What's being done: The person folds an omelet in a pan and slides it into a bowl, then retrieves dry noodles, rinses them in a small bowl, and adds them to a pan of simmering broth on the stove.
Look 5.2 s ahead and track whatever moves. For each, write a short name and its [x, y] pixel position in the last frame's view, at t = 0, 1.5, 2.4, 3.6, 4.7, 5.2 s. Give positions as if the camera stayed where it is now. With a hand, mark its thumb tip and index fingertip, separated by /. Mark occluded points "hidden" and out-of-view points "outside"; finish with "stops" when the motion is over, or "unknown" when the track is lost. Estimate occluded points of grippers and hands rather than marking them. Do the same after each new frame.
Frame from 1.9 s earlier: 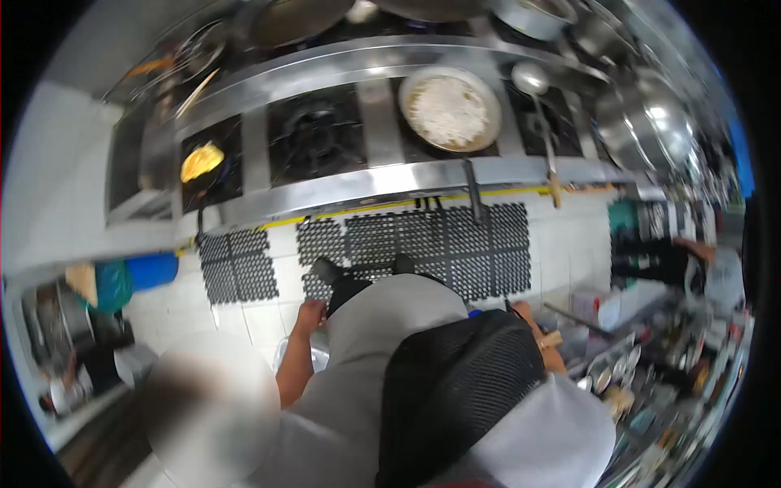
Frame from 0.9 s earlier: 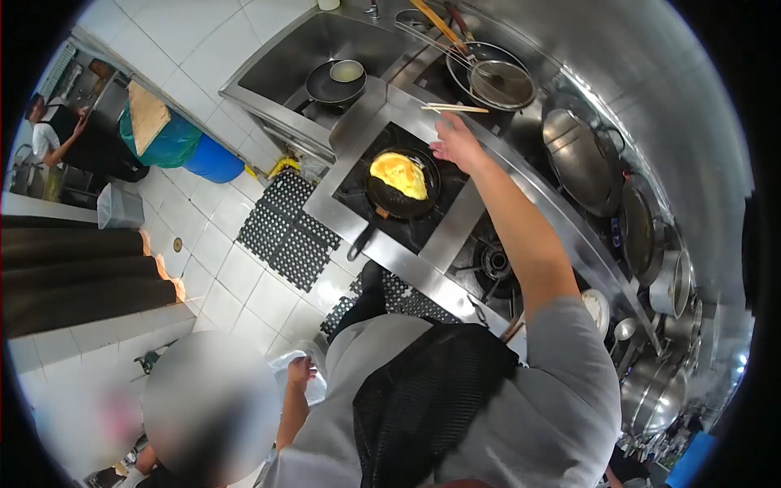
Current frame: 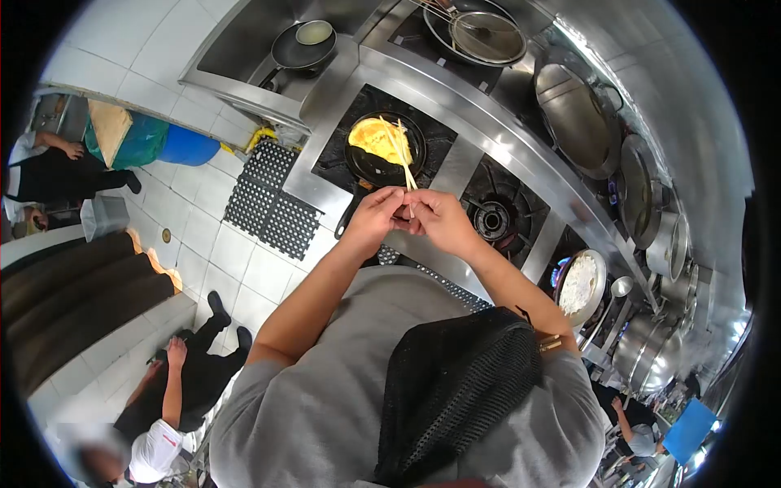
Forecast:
yellow omelet: [379, 139] [393, 133] [386, 141] [398, 145] [389, 148] [390, 147]
wooden chopstick: [398, 152] [375, 146] [367, 160] [367, 156] [347, 161] [412, 146]
wooden chopstick: [404, 154] [419, 165] [415, 170] [423, 167] [432, 173] [414, 146]
left hand: [401, 192]/[414, 199] [360, 164]/[356, 171] [352, 177]/[348, 185] [351, 172]/[346, 177] [332, 183]/[328, 189] [411, 179]/[418, 183]
right hand: [416, 205]/[403, 204] [423, 182]/[419, 169] [427, 190]/[421, 178] [430, 189]/[432, 175] [448, 203]/[445, 188] [422, 190]/[416, 201]

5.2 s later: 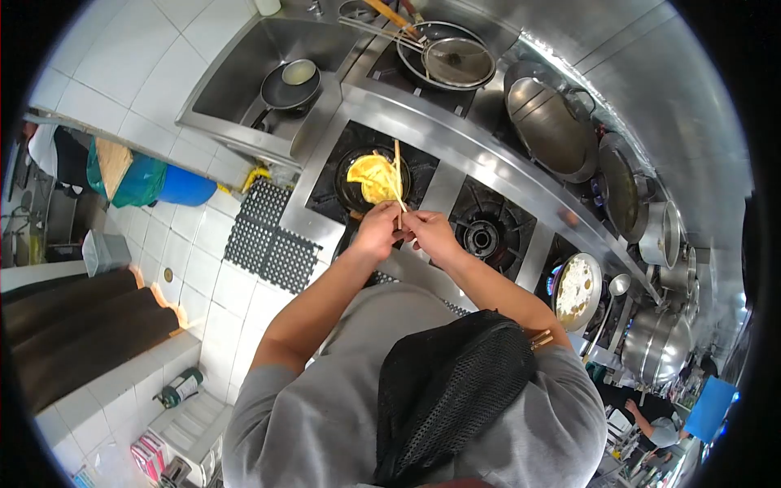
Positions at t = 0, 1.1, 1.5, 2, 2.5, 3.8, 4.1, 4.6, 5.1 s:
small black frying pan: [372, 182] [372, 182] [372, 182] [372, 182] [372, 182] outside outside outside outside
yellow omelet: [375, 177] [375, 177] [375, 177] [375, 177] [375, 177] outside outside outside outside
wooden chopstick: [397, 174] [446, 114] stops
wooden chopstick: [399, 174] [449, 116] stops
left hand: [397, 205]/[403, 208] [333, 246]/[348, 248] [341, 249]/[350, 246] [343, 246]/[351, 249] [336, 250]/[346, 262] [402, 486]/[397, 475] outside outside outside
right hand: [407, 214]/[403, 225] [451, 228]/[458, 229] [453, 339]/[458, 337] [469, 367]/[472, 364] [456, 411]/[457, 412] [339, 439]/[341, 437] [311, 443]/[312, 440] [295, 433]/[294, 429] [305, 441]/[305, 437]

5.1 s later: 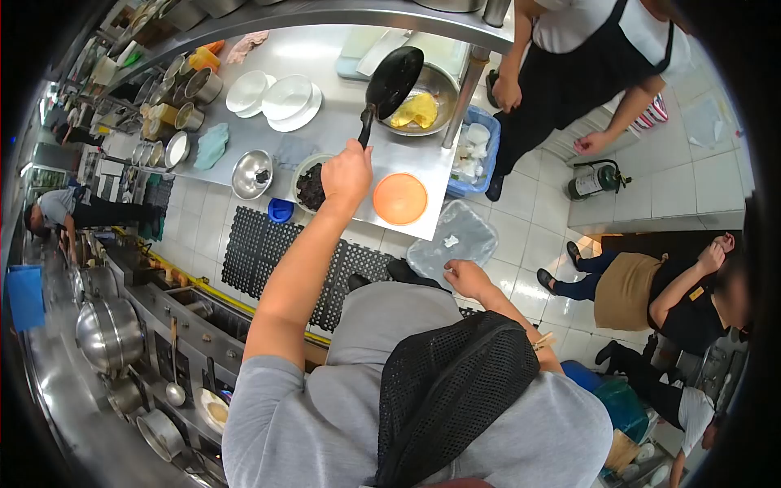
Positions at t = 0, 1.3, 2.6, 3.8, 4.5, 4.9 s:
small black frying pan: [393, 82] [270, 372] hidden hidden hidden hidden
long steel ladle with wooden grip: [174, 357] [174, 357] [174, 357] [174, 357] [160, 376] [177, 387]
metal stove knob: hidden hidden [319, 387] hidden [258, 374] [259, 376]
left hand: [371, 151]/[355, 158] [305, 403]/[320, 401] [361, 372]/[367, 369] [270, 374]/[266, 369] stops
right hand: [447, 274]/[448, 269] [341, 325]/[343, 318] [374, 313]/[363, 305] [174, 342]/[163, 341] [167, 360]/[165, 359] [174, 376]/[176, 373]

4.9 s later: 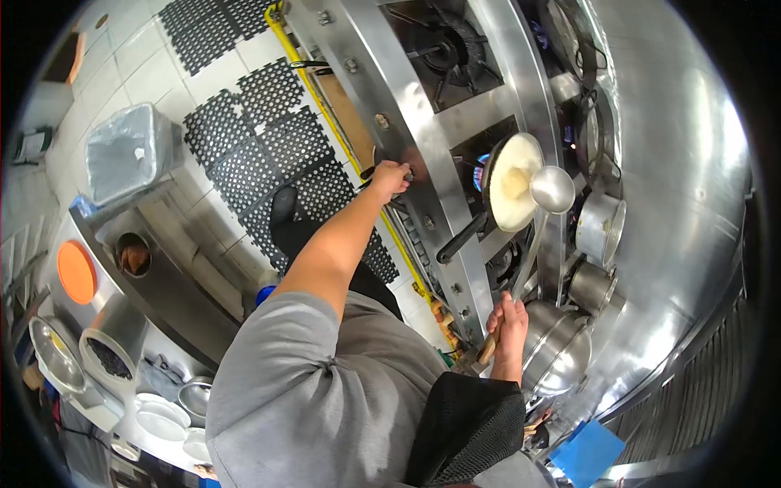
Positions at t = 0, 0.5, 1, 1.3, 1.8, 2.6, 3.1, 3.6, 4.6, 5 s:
long steel ladle with wooden grip: [527, 265] [534, 272] [549, 289] [547, 283] [540, 274] [548, 298] [436, 365] [301, 453] [277, 426] [369, 405]
metal stove knob: [406, 176] [450, 309] stops
left hand: [408, 164]/[405, 168] [298, 216]/[289, 217] [312, 316]/[310, 319] [314, 331]/[313, 332] [309, 341]/[309, 345] [306, 332]/[306, 335] [314, 361]/[316, 362] [324, 392]/[328, 389] [235, 423]/[237, 407] [230, 413]/[228, 405]
right hand: [509, 294]/[503, 294] [518, 303]/[516, 303] [545, 311]/[538, 304] [538, 308]/[535, 306] [532, 295]/[528, 296] [547, 325]/[539, 319] [480, 395]/[463, 390] [346, 458]/[339, 451] [336, 434]/[325, 425] [434, 426]/[417, 420]

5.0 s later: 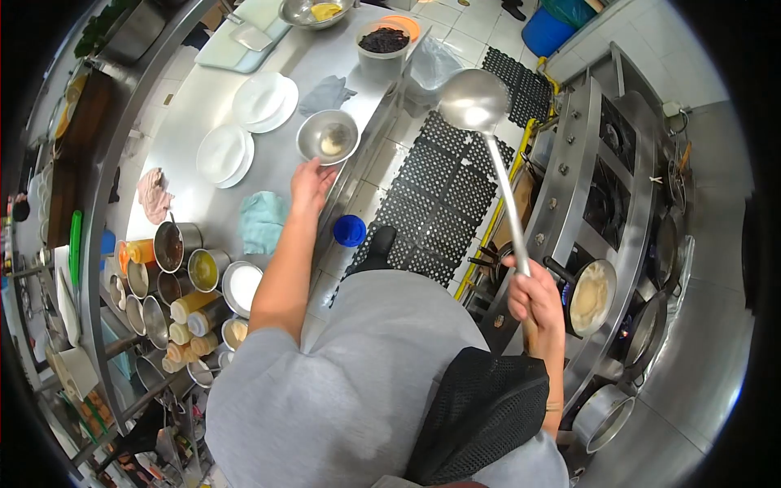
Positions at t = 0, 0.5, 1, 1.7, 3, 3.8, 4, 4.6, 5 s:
long steel ladle with wooden grip: [508, 201] [598, 320] [469, 204] [343, 168] [349, 162] [343, 166] [349, 165] [537, 299] [518, 403]
small steel bowl: [328, 137] [296, 159] stops
left hand: [316, 158]/[318, 159] [289, 183]/[295, 184] [277, 197]/[280, 198] [289, 182]/[294, 183] [290, 180]/[296, 183] [289, 182]/[295, 184] [289, 188]/[296, 191] [389, 238]/[384, 243] [457, 266]/[449, 266]
right hand: [519, 276]/[506, 263] [568, 358]/[569, 345] [494, 283]/[485, 263] [385, 201]/[378, 180] [400, 188]/[390, 168] [396, 200]/[385, 173] [400, 200]/[390, 177] [505, 352]/[508, 346] [502, 395]/[503, 393]

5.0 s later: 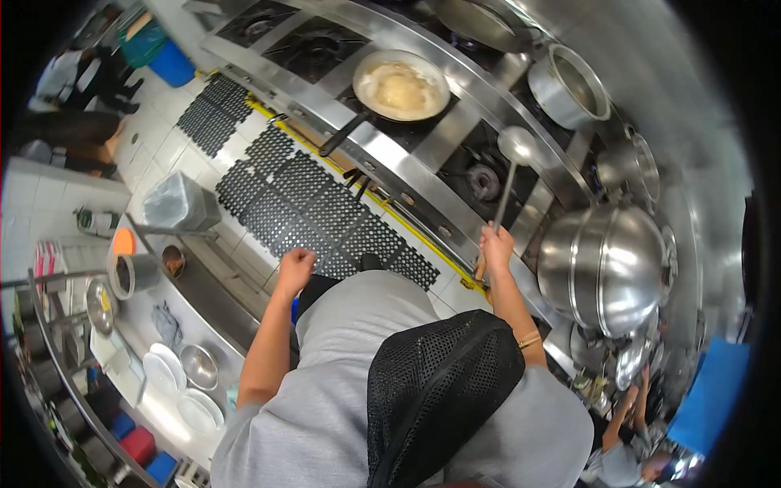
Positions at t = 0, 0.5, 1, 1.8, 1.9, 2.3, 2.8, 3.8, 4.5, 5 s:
plastic tub of dark dried food: [132, 274] [132, 274] [132, 274] [121, 277] [121, 278] [126, 279] [167, 302] [337, 334] hidden hidden
round orange lid: [123, 243] [123, 243] [123, 243] [102, 258] [111, 272] [116, 282] [136, 308] [333, 350] [305, 356] hidden
left hand: [310, 255]/[310, 261] [230, 263]/[237, 267] [124, 297]/[135, 297] [112, 303]/[122, 295] [110, 302]/[122, 296] [120, 297]/[126, 298] [175, 320]/[170, 326] [346, 262]/[346, 256] [283, 199]/[280, 191] [255, 224]/[249, 223]
right hand: [481, 227]/[482, 221] [445, 155]/[456, 141] [128, 222]/[127, 217] [92, 248]/[94, 251] [96, 265]/[99, 270] [102, 285]/[107, 291] [123, 299]/[127, 330] [323, 349]/[325, 345] [320, 335]/[323, 330] [441, 285]/[437, 281]

